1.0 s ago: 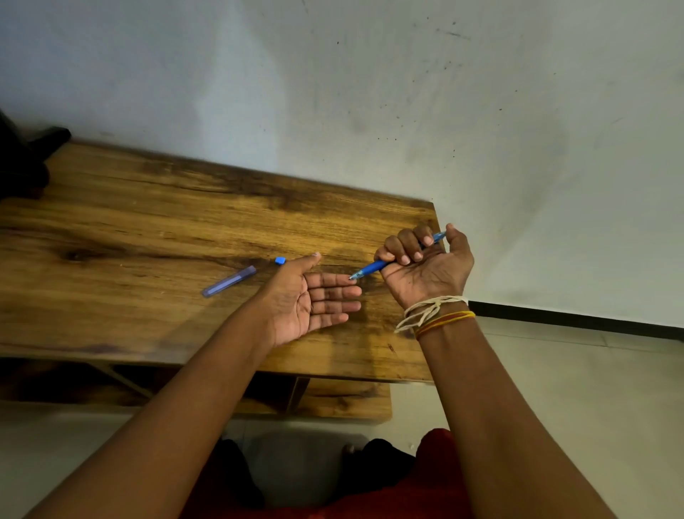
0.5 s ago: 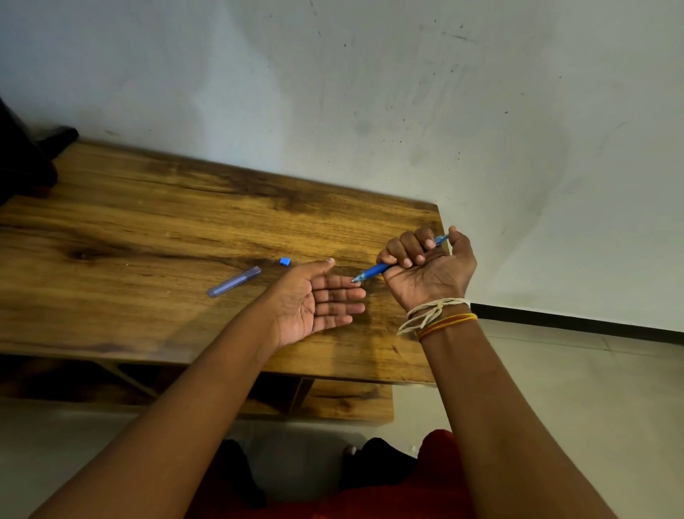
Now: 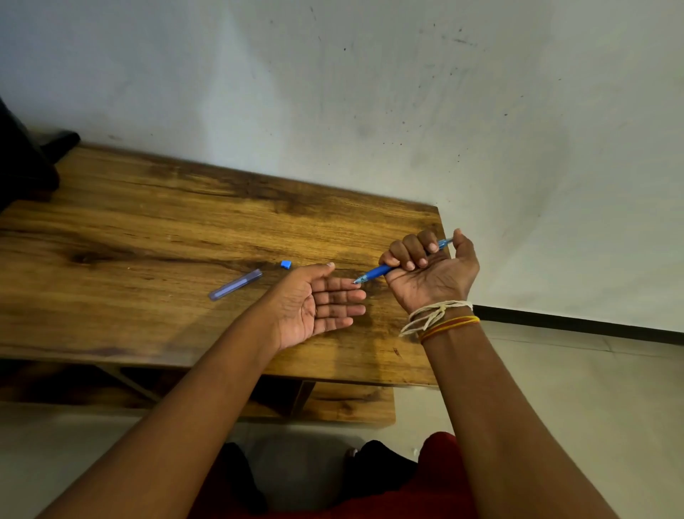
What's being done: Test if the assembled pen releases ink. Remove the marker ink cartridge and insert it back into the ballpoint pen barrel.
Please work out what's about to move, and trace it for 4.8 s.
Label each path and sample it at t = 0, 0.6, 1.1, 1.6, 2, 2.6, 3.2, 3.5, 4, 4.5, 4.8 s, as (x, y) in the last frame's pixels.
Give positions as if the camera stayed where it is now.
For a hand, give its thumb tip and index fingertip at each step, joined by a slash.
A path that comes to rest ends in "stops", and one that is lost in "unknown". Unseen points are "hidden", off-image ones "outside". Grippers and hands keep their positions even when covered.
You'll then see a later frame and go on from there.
blue mechanical pen: (403, 262) (403, 262) (404, 265) (392, 262) (377, 239) (330, 252) (328, 259) stops
translucent purple refill tube: (235, 285) (235, 285) (235, 285) (235, 285) (235, 285) (232, 275) (230, 264) (234, 259) (242, 257) (246, 260) (255, 262)
left hand: (336, 269)/(360, 291) (336, 268)/(361, 290) (336, 267)/(361, 291) (325, 256)/(359, 277) (303, 245)/(330, 254) (252, 272)/(240, 263) (253, 263)/(245, 259) (248, 257)/(248, 249) (250, 258)/(254, 250) (255, 261)/(257, 252) (261, 262)/(263, 254)
right hand: (449, 229)/(432, 253) (448, 231)/(433, 254) (449, 235)/(433, 257) (426, 240)/(421, 243) (401, 232)/(395, 236) (335, 253)/(348, 258) (278, 261)/(282, 251) (281, 254)/(282, 253) (277, 244)/(271, 239) (281, 250)/(274, 241) (286, 253)/(276, 247)

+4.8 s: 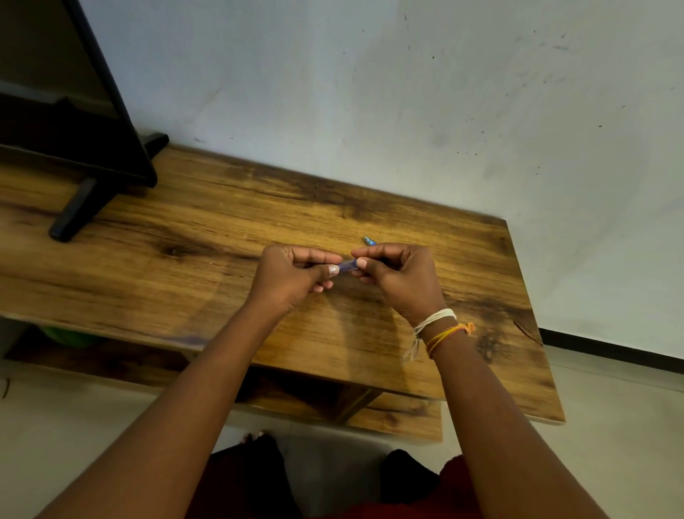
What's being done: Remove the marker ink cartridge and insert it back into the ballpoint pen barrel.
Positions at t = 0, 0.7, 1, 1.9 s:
translucent purple refill tube: (336, 269) (370, 258) (382, 255) (352, 255)
small blue cap: hidden (390, 251) (401, 248) (351, 237)
left hand: (336, 268)/(338, 260) (361, 273)/(357, 255) (367, 267)/(366, 246) (355, 266)/(342, 262)
right hand: (360, 261)/(352, 254) (396, 250)/(396, 243) (408, 246)/(407, 242) (398, 271)/(399, 272)

